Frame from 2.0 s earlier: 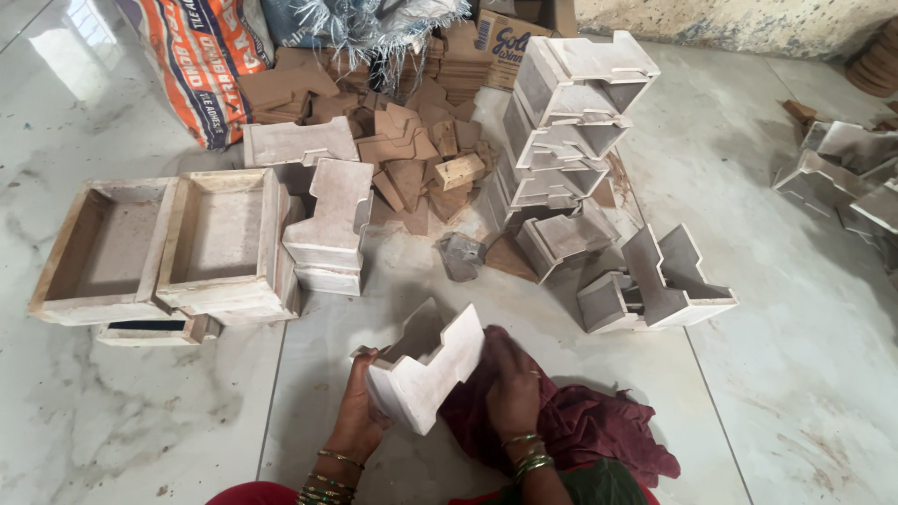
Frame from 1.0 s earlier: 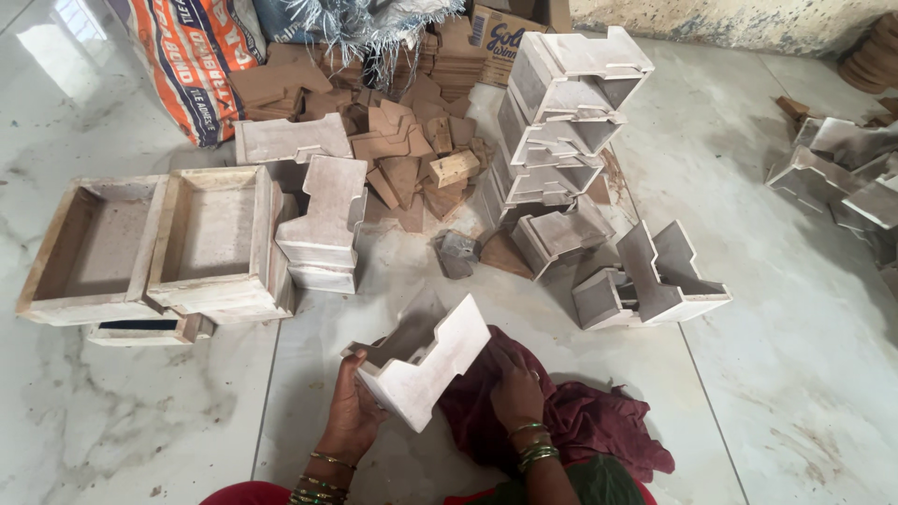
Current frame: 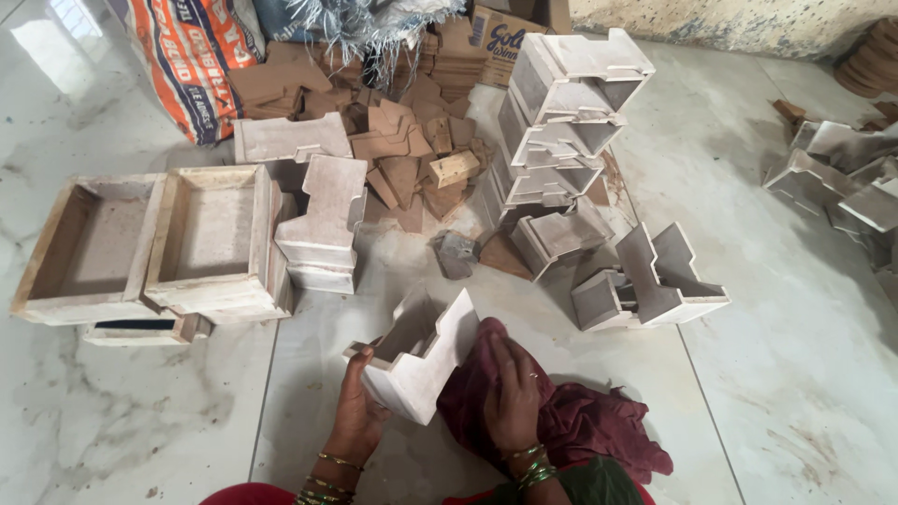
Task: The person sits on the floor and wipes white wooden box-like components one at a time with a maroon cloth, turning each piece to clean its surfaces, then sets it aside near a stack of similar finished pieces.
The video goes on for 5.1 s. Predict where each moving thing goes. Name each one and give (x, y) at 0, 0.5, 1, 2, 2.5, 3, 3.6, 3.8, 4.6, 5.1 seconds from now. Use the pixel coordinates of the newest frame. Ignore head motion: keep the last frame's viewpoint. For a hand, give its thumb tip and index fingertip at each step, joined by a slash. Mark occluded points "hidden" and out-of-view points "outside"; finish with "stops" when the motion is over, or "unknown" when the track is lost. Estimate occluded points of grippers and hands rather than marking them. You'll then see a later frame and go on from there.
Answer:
white wooden U-shaped holder: (415, 356) (421, 359) (412, 355) (411, 364) (410, 367) (407, 375) (417, 395) (422, 393) (429, 390) (430, 395)
left hand: (364, 353)/(384, 342) (369, 355)/(386, 345) (359, 353)/(377, 345) (405, 371)/(384, 340) (399, 368)/(388, 340) (404, 380)/(394, 346) (430, 413)/(406, 357) (437, 425)/(415, 367) (435, 418)/(410, 356) (420, 427)/(408, 368)
right hand: (499, 385)/(495, 340) (506, 374)/(507, 330) (477, 386)/(458, 344) (467, 410)/(440, 364) (468, 404)/(445, 366) (485, 392)/(465, 349) (472, 408)/(465, 366) (457, 410)/(440, 367) (504, 379)/(498, 342) (513, 373)/(500, 336)

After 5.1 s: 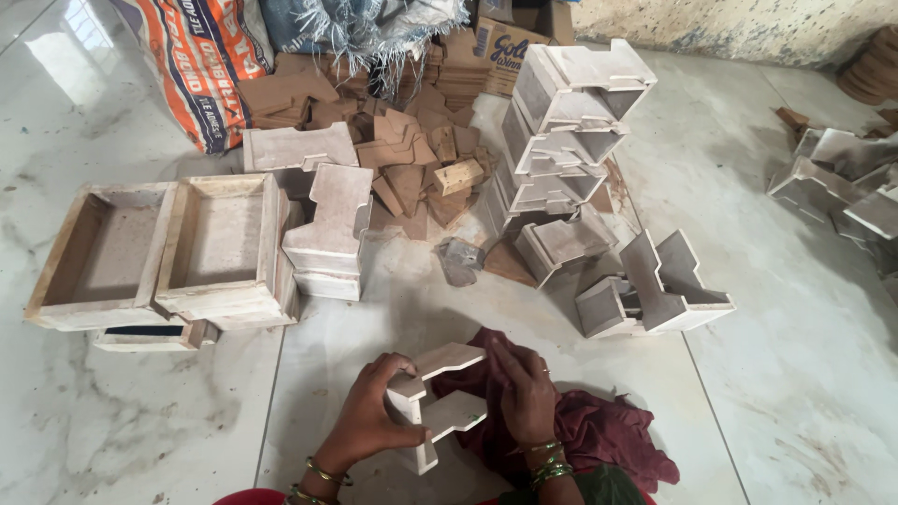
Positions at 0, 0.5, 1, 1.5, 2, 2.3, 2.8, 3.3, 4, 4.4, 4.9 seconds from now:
white wooden U-shaped holder: (435, 403) (437, 418) (436, 398) (433, 359) (434, 365) (434, 365) (425, 354) (423, 350) (412, 337) (432, 357) (429, 351)
left hand: (425, 434)/(412, 375) (410, 432)/(412, 380) (389, 407)/(399, 366) (377, 366)/(395, 357) (365, 364)/(402, 362) (361, 362)/(409, 362) (355, 360)/(400, 357) (358, 361)/(406, 354) (340, 367)/(386, 354) (382, 369)/(388, 370) (408, 363)/(409, 361)
right hand: (518, 381)/(505, 343) (501, 381)/(493, 360) (506, 385)/(503, 353) (513, 368)/(520, 341) (489, 378)/(490, 375) (483, 384)/(488, 367) (492, 379)/(508, 343) (460, 404)/(468, 362) (449, 422)/(445, 377) (451, 400)/(464, 368) (453, 406)/(464, 368)

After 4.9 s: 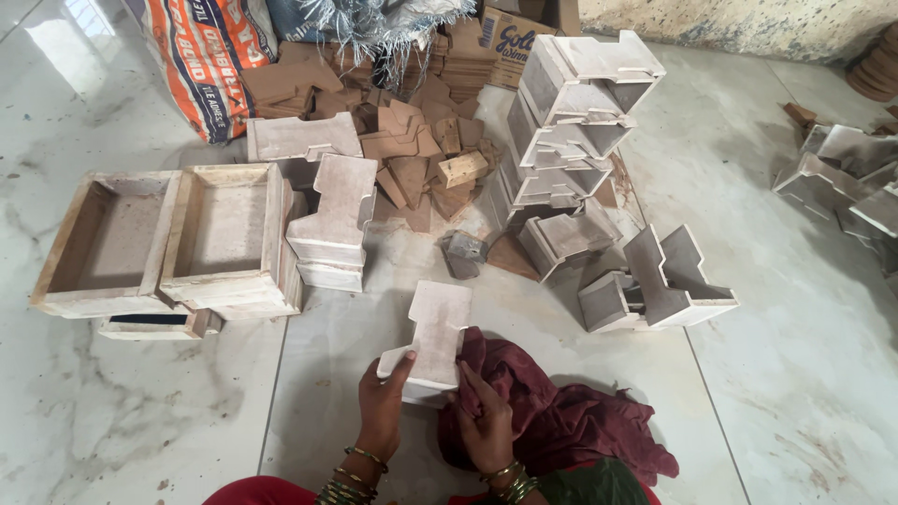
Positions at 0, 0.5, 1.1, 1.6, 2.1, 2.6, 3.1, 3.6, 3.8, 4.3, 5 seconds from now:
white wooden U-shaped holder: (431, 344) (416, 341) (416, 344) (427, 342) (438, 346) (438, 356) (437, 362) (427, 350) (429, 348) (488, 330) (567, 300)
maroon cloth: (547, 414) (547, 415) (544, 415) (549, 416) (554, 419) (555, 418) (553, 420) (550, 421) (550, 421) (539, 433) (560, 455)
left hand: (410, 355)/(410, 353) (383, 352)/(388, 360) (375, 355)/(387, 363) (355, 350)/(395, 352) (358, 352)/(401, 354) (363, 348)/(404, 356) (366, 346)/(402, 357) (345, 347)/(386, 355) (347, 348)/(388, 358) (427, 317)/(443, 336) (499, 316)/(502, 322)
right hand: (454, 398)/(465, 361) (454, 409)/(447, 370) (466, 404)/(460, 368) (512, 377)/(513, 342) (489, 384)/(482, 355) (511, 370)/(509, 344) (516, 369)/(515, 343) (499, 399)/(510, 354) (488, 434)/(496, 346) (537, 423)/(526, 395) (548, 433)/(541, 433)

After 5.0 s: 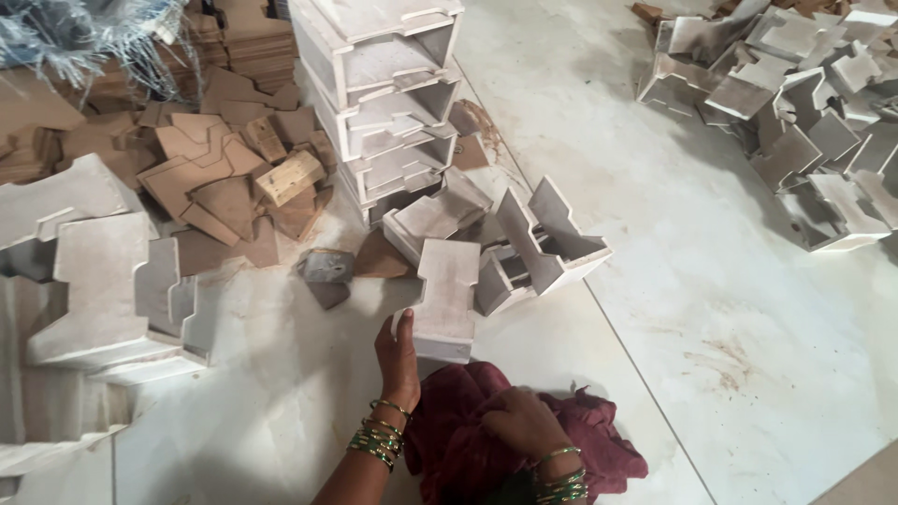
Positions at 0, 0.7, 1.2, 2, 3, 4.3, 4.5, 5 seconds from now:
white wooden U-shaped holder: (443, 299) (458, 284) stops
white wooden U-shaped holder: (101, 295) (101, 295) (101, 295) (101, 295) (178, 274) (299, 416) (311, 419) (327, 425)
maroon cloth: (505, 432) (514, 437) (499, 431) (454, 399) (433, 401) (490, 414) stops
left hand: (408, 312)/(415, 314) (445, 312)/(435, 319) (424, 317)/(417, 314) (292, 337)/(212, 326) (297, 322)/(230, 265) (381, 446)/(303, 375) (379, 451)/(310, 373) (372, 471)/(326, 382)
right hand: (487, 416)/(482, 415) (467, 443)/(466, 433) (448, 422)/(439, 360) (399, 395)/(414, 363) (410, 401)/(404, 374) (394, 439)/(372, 415) (417, 416)/(387, 401) (398, 421)/(363, 397)

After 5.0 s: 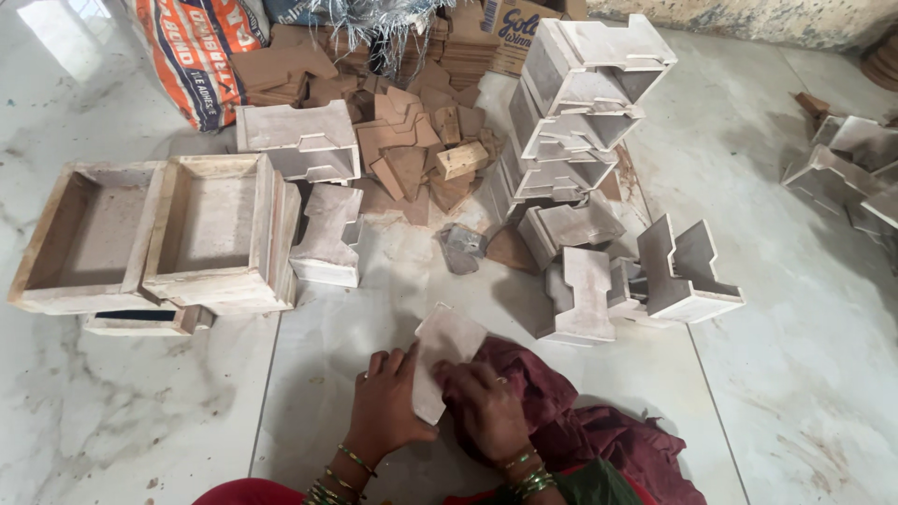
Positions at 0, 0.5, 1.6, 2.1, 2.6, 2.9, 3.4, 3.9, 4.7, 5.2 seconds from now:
white wooden U-shaped holder: (443, 365) (442, 368) (437, 360) (423, 354) (429, 348) (453, 371) (454, 380) (443, 361) (448, 367) (444, 361)
left hand: (432, 434)/(417, 342) (415, 438)/(420, 345) (415, 410)/(418, 335) (425, 414)/(355, 345) (431, 397)/(382, 325) (448, 425)/(433, 344) (442, 422)/(441, 359) (439, 412)/(413, 338) (431, 420)/(424, 346) (429, 412)/(417, 335)
right hand: (469, 399)/(448, 365) (467, 397)/(454, 361) (461, 387)/(456, 356) (459, 387)/(458, 354) (511, 369)/(514, 349) (498, 376)/(508, 362) (487, 389)/(500, 365) (476, 380)/(476, 351) (484, 377)/(483, 339) (452, 399)/(451, 355)

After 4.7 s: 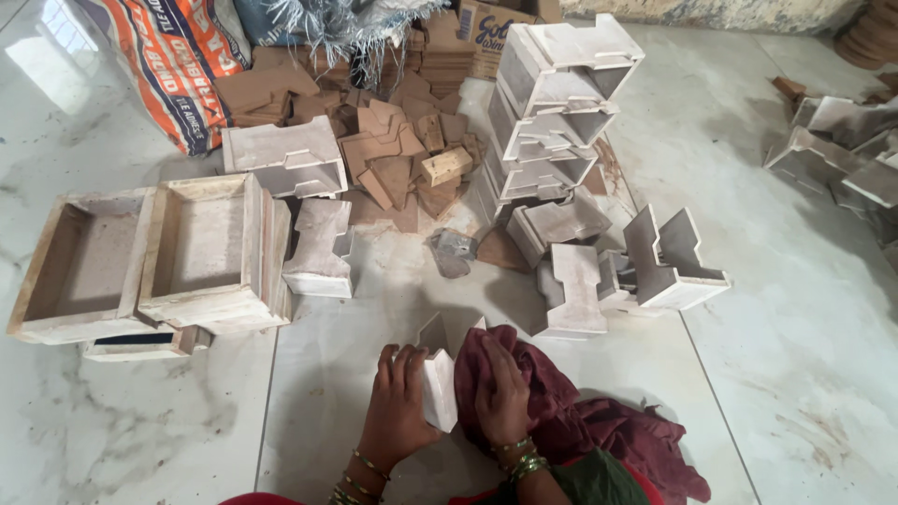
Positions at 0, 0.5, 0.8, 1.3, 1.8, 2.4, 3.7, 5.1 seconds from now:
white wooden U-shaped holder: (445, 369) (441, 362) (438, 360) (426, 363) (425, 379) (441, 383) (442, 383) (413, 360)
left hand: (435, 424)/(424, 351) (433, 417)/(416, 340) (431, 413)/(397, 330) (411, 418)/(376, 330) (407, 433)/(378, 347) (410, 433)/(402, 349) (406, 434)/(402, 348) (437, 391)/(362, 330)
right hand: (485, 378)/(481, 340) (455, 402)/(451, 358) (494, 368)/(494, 335) (497, 361)/(491, 333) (451, 377)/(444, 345) (502, 359)/(498, 325) (507, 370)/(501, 334) (496, 378)/(492, 342)

